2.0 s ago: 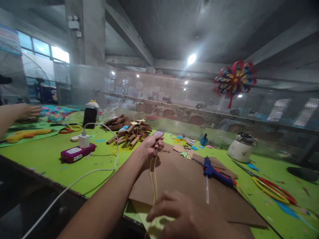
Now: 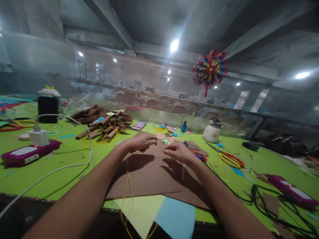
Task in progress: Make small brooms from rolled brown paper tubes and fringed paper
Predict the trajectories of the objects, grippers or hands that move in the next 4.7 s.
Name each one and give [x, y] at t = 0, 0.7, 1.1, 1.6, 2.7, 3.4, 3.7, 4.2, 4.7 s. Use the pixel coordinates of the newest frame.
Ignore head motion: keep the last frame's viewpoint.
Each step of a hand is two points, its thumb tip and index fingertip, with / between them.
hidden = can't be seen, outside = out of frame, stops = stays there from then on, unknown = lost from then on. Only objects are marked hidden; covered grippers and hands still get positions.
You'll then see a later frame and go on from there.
dark brown folded paper strip: [145, 144] [152, 145] [152, 148] [147, 146] [119, 89] [144, 153] [143, 152] [154, 157] [154, 158]
yellow string: [127, 189] [124, 192] [123, 201] [127, 201] [107, 154] [142, 183] [170, 157] [184, 169] [184, 170]
left hand: [159, 142]/[156, 146] [165, 146]/[160, 152] [166, 149]/[162, 154] [161, 142]/[159, 148] [125, 93]/[120, 91] [150, 166]/[152, 169] [147, 159]/[148, 161] [162, 162]/[156, 167] [161, 161]/[159, 164]
right hand: [163, 152]/[165, 153] [179, 137]/[179, 143] [184, 136]/[185, 141] [197, 135]/[195, 136] outside [153, 181]/[149, 165] [194, 161]/[192, 163] [204, 146]/[206, 146] [200, 145]/[201, 144]

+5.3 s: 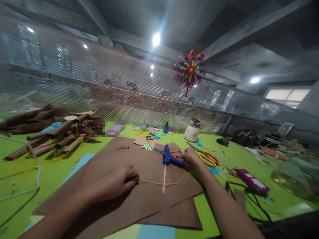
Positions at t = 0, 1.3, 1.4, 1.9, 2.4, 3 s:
dark brown folded paper strip: [131, 179] [123, 177] [128, 174] [98, 138] [78, 170] hidden
yellow string: [167, 183] [150, 180] [153, 181] [51, 211] hidden hidden
left hand: [137, 181]/[137, 185] [131, 176]/[132, 179] [135, 173]/[138, 175] [111, 141]/[115, 140] [101, 148]/[101, 148] [117, 141]/[115, 139]
right hand: [181, 154]/[182, 152] [166, 195]/[162, 191] [163, 187]/[158, 179] [156, 160]/[156, 164] [158, 134]/[159, 133] [158, 169]/[166, 175]

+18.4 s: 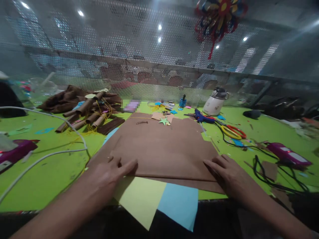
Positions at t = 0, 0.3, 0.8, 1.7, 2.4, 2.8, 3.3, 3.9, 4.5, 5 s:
large brown paper sheet: [162, 149] [161, 150] [162, 153] [164, 155] [165, 155] [166, 156] [167, 156] [165, 156] [161, 157] [159, 153]
left hand: [120, 176]/[134, 167] [138, 184]/[140, 173] [145, 196]/[144, 174] [149, 198]/[150, 184] [175, 198]/[168, 185] [178, 202]/[165, 185] [146, 199]/[135, 176] [115, 198]/[115, 175] [107, 194]/[108, 173] [107, 181]/[106, 165]
right hand: [215, 170]/[204, 163] [212, 177]/[202, 166] [208, 191]/[193, 174] [216, 189]/[194, 180] [195, 197]/[171, 180] [204, 196]/[182, 181] [248, 203]/[220, 182] [246, 202]/[229, 183] [238, 192]/[228, 179] [226, 179]/[222, 176]

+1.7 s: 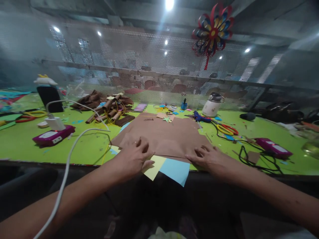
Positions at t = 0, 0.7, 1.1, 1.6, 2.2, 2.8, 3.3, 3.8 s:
left hand: [153, 161]/[154, 156] [171, 164]/[167, 158] [173, 166]/[164, 158] [151, 163]/[144, 152] [131, 160]/[129, 150] [125, 159]/[124, 149] [124, 153]/[122, 144] [156, 145]/[152, 148]
right hand: [203, 163]/[187, 157] [186, 166]/[169, 154] [193, 166]/[177, 156] [229, 175]/[208, 161] [229, 177]/[215, 162] [221, 167]/[214, 158] [210, 156]/[209, 155] [203, 152]/[200, 151]

